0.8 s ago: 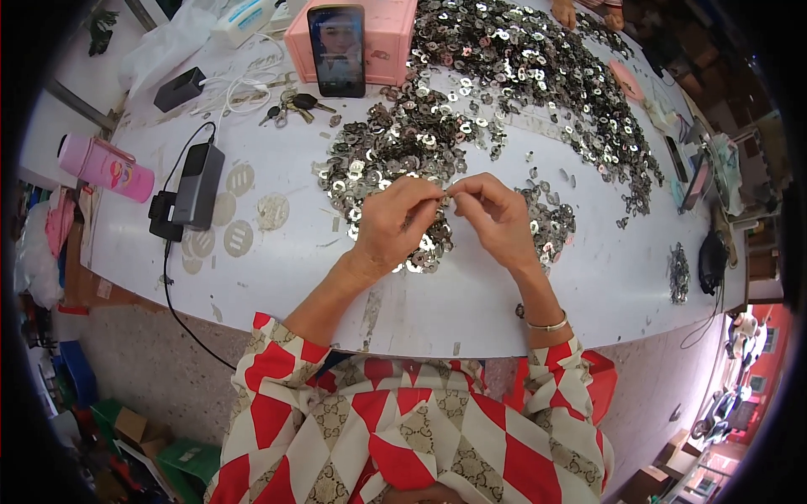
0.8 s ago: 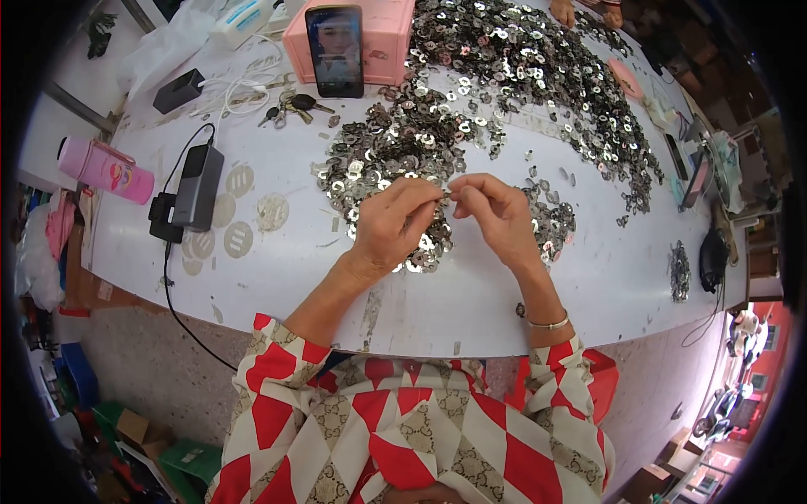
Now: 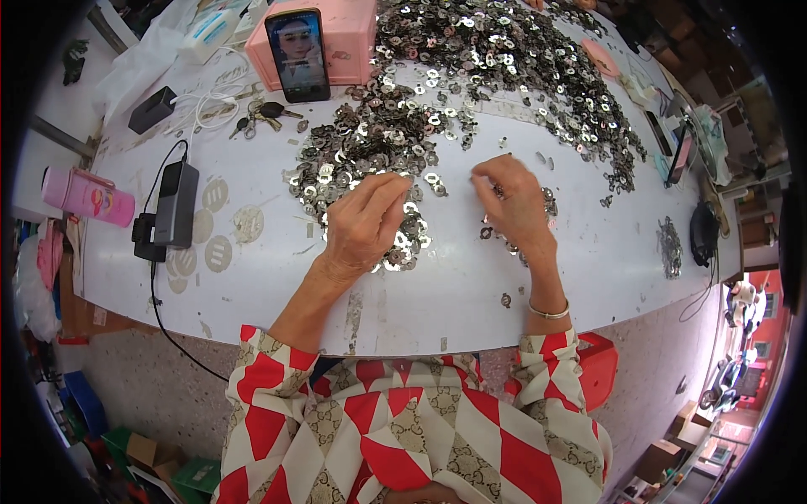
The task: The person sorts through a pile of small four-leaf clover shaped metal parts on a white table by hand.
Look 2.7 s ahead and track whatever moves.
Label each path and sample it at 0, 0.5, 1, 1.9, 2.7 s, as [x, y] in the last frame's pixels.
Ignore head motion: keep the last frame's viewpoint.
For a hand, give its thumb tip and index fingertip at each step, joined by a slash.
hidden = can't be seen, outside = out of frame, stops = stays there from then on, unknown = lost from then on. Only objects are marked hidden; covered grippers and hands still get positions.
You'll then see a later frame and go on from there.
small clover-shaped metal part: [440, 190] [429, 186] [428, 192] [420, 196] [417, 196]
left hand: [399, 193]/[404, 180] [400, 193]/[404, 179] [407, 194]/[411, 175] [412, 195]/[413, 200] [408, 197]/[407, 198]
right hand: [482, 180]/[486, 173] [441, 199]/[447, 191] [438, 194]/[439, 193] [434, 191]/[425, 184] [417, 203]/[411, 188]

